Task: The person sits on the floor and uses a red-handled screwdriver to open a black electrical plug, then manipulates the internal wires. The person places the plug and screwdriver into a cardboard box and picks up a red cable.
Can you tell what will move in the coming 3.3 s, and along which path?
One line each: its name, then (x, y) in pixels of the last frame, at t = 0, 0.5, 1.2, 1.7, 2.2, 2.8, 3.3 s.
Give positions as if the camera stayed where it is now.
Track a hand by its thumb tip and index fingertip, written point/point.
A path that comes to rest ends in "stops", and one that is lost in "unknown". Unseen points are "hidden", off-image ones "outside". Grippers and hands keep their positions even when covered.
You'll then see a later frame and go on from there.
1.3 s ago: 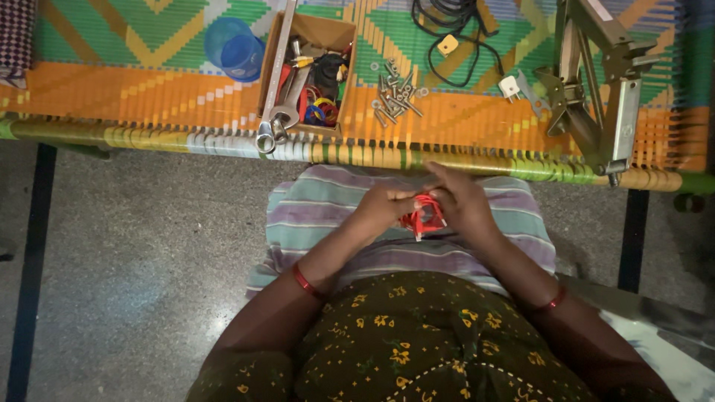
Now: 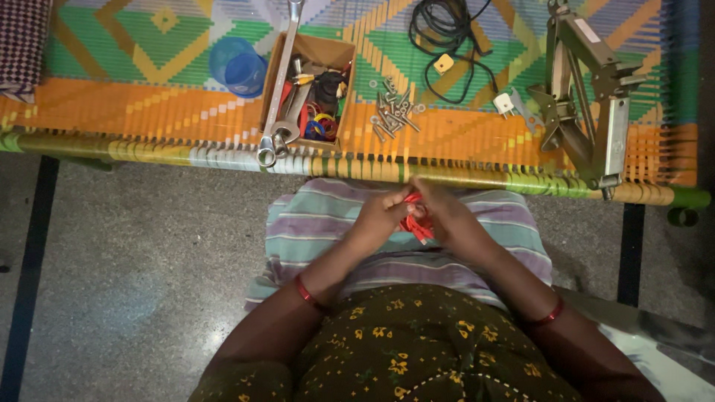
coiled red cable: (417, 218) (412, 201) (403, 195) (401, 197) (398, 182) (324, 103) (333, 103)
left hand: (410, 205)/(419, 201) (405, 194)/(410, 185) (389, 190)/(389, 175) (391, 188)/(401, 183) (384, 180)/(391, 172) (313, 97)/(310, 78) (322, 88)/(320, 85)
right hand: (424, 212)/(415, 177) (434, 199)/(435, 183) (429, 209)/(416, 194) (421, 237)/(399, 224) (423, 222)/(415, 212) (462, 203)/(454, 181) (537, 228)/(531, 206)

